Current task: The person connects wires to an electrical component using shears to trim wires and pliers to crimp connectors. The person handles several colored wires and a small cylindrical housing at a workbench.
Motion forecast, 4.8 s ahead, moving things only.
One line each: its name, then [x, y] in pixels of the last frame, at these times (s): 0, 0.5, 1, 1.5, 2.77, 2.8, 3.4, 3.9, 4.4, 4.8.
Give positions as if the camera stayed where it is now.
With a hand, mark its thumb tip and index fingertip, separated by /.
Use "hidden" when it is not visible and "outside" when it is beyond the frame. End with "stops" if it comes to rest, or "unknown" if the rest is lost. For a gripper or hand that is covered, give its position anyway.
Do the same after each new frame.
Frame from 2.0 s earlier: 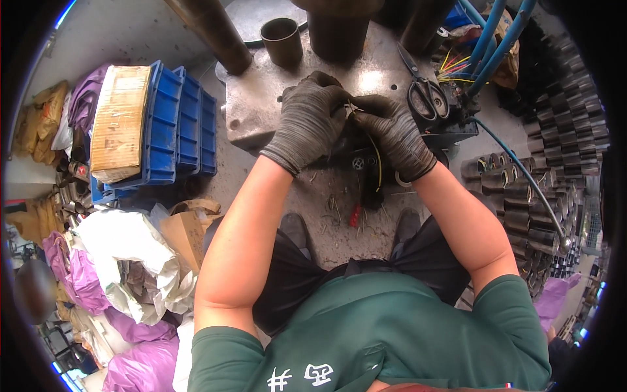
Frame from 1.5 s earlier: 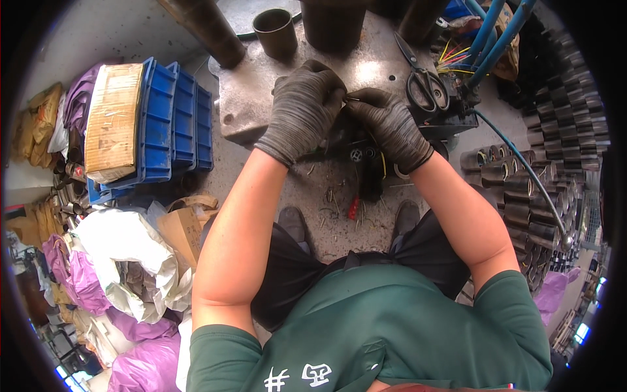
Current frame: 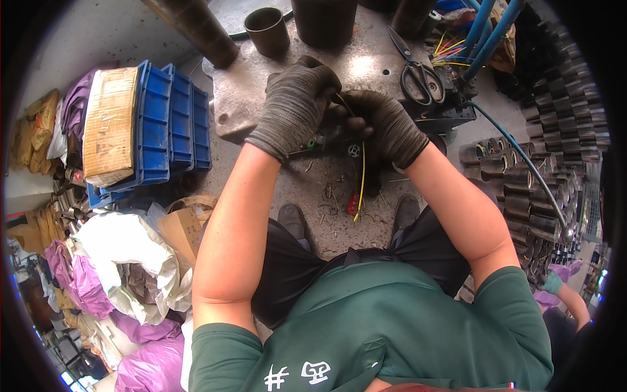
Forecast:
yellow lead wire: [363, 162] [361, 167] [362, 147] [363, 127] hidden hidden hidden hidden hidden hidden
left hand: [330, 87]/[334, 87] [329, 87]/[333, 88] [329, 87]/[330, 80] [328, 86]/[328, 83] [320, 92]/[318, 81] [319, 93]/[316, 82] [315, 96]/[328, 74] [291, 80]/[295, 70] [272, 78]/[281, 70] [271, 84]/[276, 70]
right hand: [350, 94]/[339, 98] [348, 95]/[342, 99] [336, 97]/[343, 94] [349, 91]/[344, 86] [331, 96]/[329, 82] [330, 96]/[329, 79] [320, 105]/[319, 62] [316, 97]/[304, 52] [291, 98]/[275, 68] [288, 100]/[279, 76]

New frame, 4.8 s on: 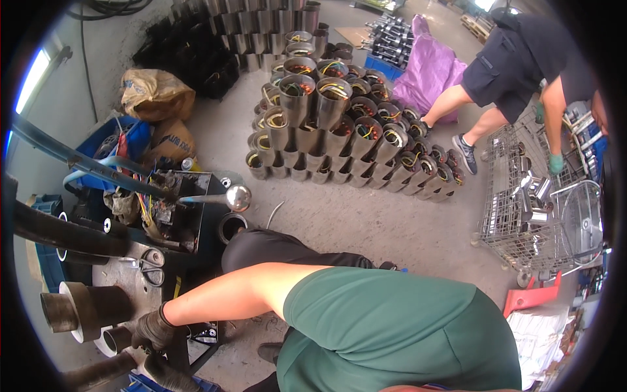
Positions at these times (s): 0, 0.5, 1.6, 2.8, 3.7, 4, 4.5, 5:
left hand: [148, 348]/[141, 339] [163, 348]/[157, 345] [167, 348]/[157, 343] [160, 336]/[163, 335] [159, 341]/[162, 338] [162, 348]/[150, 345] [160, 342]/[163, 339] [159, 341]/[152, 341]
right hand: [156, 350]/[143, 345] [165, 351]/[153, 345] [163, 337]/[153, 336] [162, 341]/[153, 339] stops

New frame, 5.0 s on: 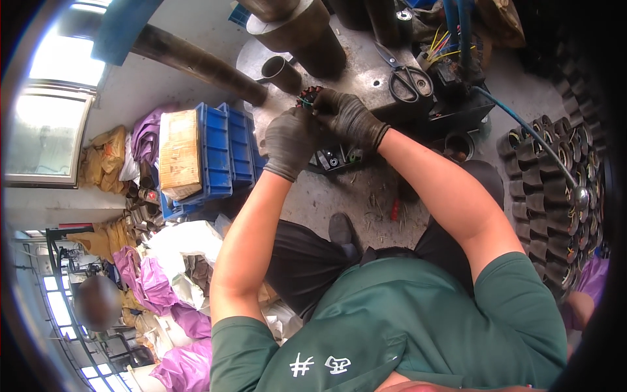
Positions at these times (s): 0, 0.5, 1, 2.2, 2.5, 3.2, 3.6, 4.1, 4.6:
yellow lead wire: hidden hidden hidden [369, 143] [387, 161] [389, 174] [392, 179] [381, 163] [366, 158]
left hand: [314, 121]/[309, 114] [316, 124]/[311, 115] [318, 115]/[323, 118] [338, 121]/[353, 114] [343, 118]/[355, 116] [345, 118]/[355, 117] [343, 118]/[352, 119] [335, 117]/[345, 110] [338, 114]/[346, 114]
right hand: [316, 120]/[311, 111] [318, 120]/[314, 110] [322, 119]/[316, 109] [357, 144]/[357, 146] [358, 145]/[360, 147] [358, 144]/[357, 145] [359, 146]/[358, 147] [360, 143]/[359, 148] [365, 163]/[366, 170]

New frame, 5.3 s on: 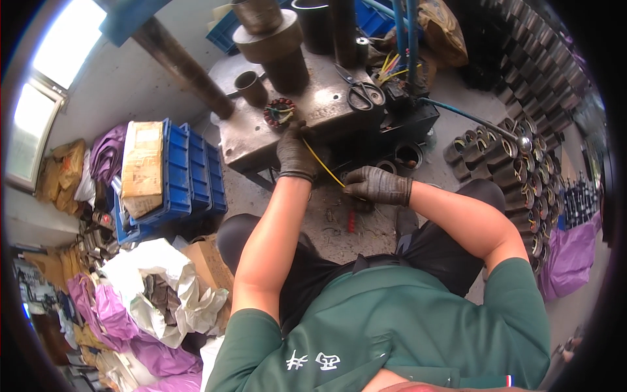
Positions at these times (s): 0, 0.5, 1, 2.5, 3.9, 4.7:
yellow lead wire: [326, 169] [323, 166] [305, 150] stops
black-handled shears: [360, 89] [360, 89] [360, 89] [360, 89] [390, 79] [383, 131]
left hand: [299, 120]/[299, 122] [293, 117]/[299, 121] [305, 161]/[305, 159] [351, 187]/[351, 175] [326, 144]/[330, 139] [339, 132]/[342, 130]
right hand: [347, 193]/[348, 199] [347, 198]/[348, 199] [369, 211]/[367, 203] [382, 204]/[377, 197] [385, 105]/[379, 88] [382, 145]/[373, 136]

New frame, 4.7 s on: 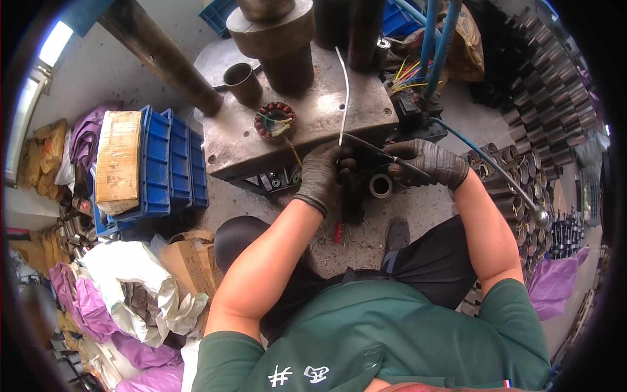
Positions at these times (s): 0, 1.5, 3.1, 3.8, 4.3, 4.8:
yellow lead wire: [297, 157] [297, 157] [322, 180] [327, 179] stops
black-handled shears: [394, 159] [384, 139] [364, 101] stops
long white insulating sleeve: [347, 98] [340, 76] stops
short white sleeve piece: hidden [342, 145] [384, 196] [382, 201] [377, 201] [373, 219]
left hand: [342, 147]/[346, 144] [344, 153]/[348, 148] [356, 193]/[361, 187] [357, 191]/[363, 184] [358, 190]/[365, 183] [356, 186]/[361, 178]
right hand: [391, 173]/[380, 158] [379, 153]/[367, 132] [389, 205]/[381, 189] [389, 208]/[382, 196] [385, 209]/[377, 195] [366, 214]/[363, 218]

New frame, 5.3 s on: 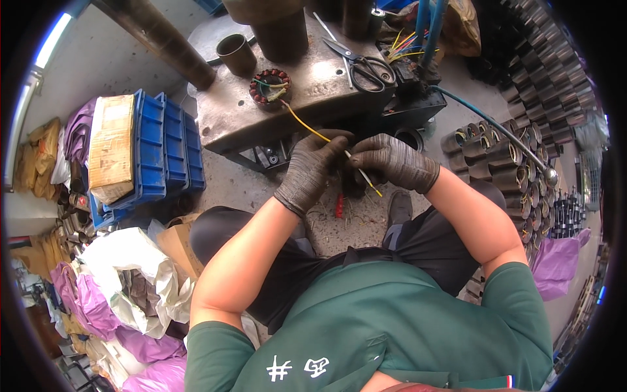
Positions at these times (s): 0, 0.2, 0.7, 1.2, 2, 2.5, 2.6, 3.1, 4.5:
yellow lead wire: [323, 137] [324, 138] [319, 141] [332, 157] [330, 155] [329, 153] [333, 152] [339, 157] [338, 164]
short white sleeve piece: [362, 173] [355, 168] [325, 148] [311, 125] [312, 126] [300, 117] [303, 118] [302, 113] [309, 130]
left hand: [339, 135]/[346, 134] [310, 118]/[323, 121] [324, 161]/[337, 171] [349, 181]/[351, 189] [352, 178]/[351, 179] [349, 176]/[350, 176] [350, 177]/[351, 174] [307, 109]/[319, 113] [299, 108]/[298, 109]
right hand: [353, 163]/[352, 170] [343, 155]/[342, 163] [318, 138]/[316, 145] [302, 116]/[300, 124] [298, 115]/[303, 121] [307, 128]/[310, 137] [317, 139]/[320, 146] [320, 139]/[327, 149] [320, 149]/[323, 157]

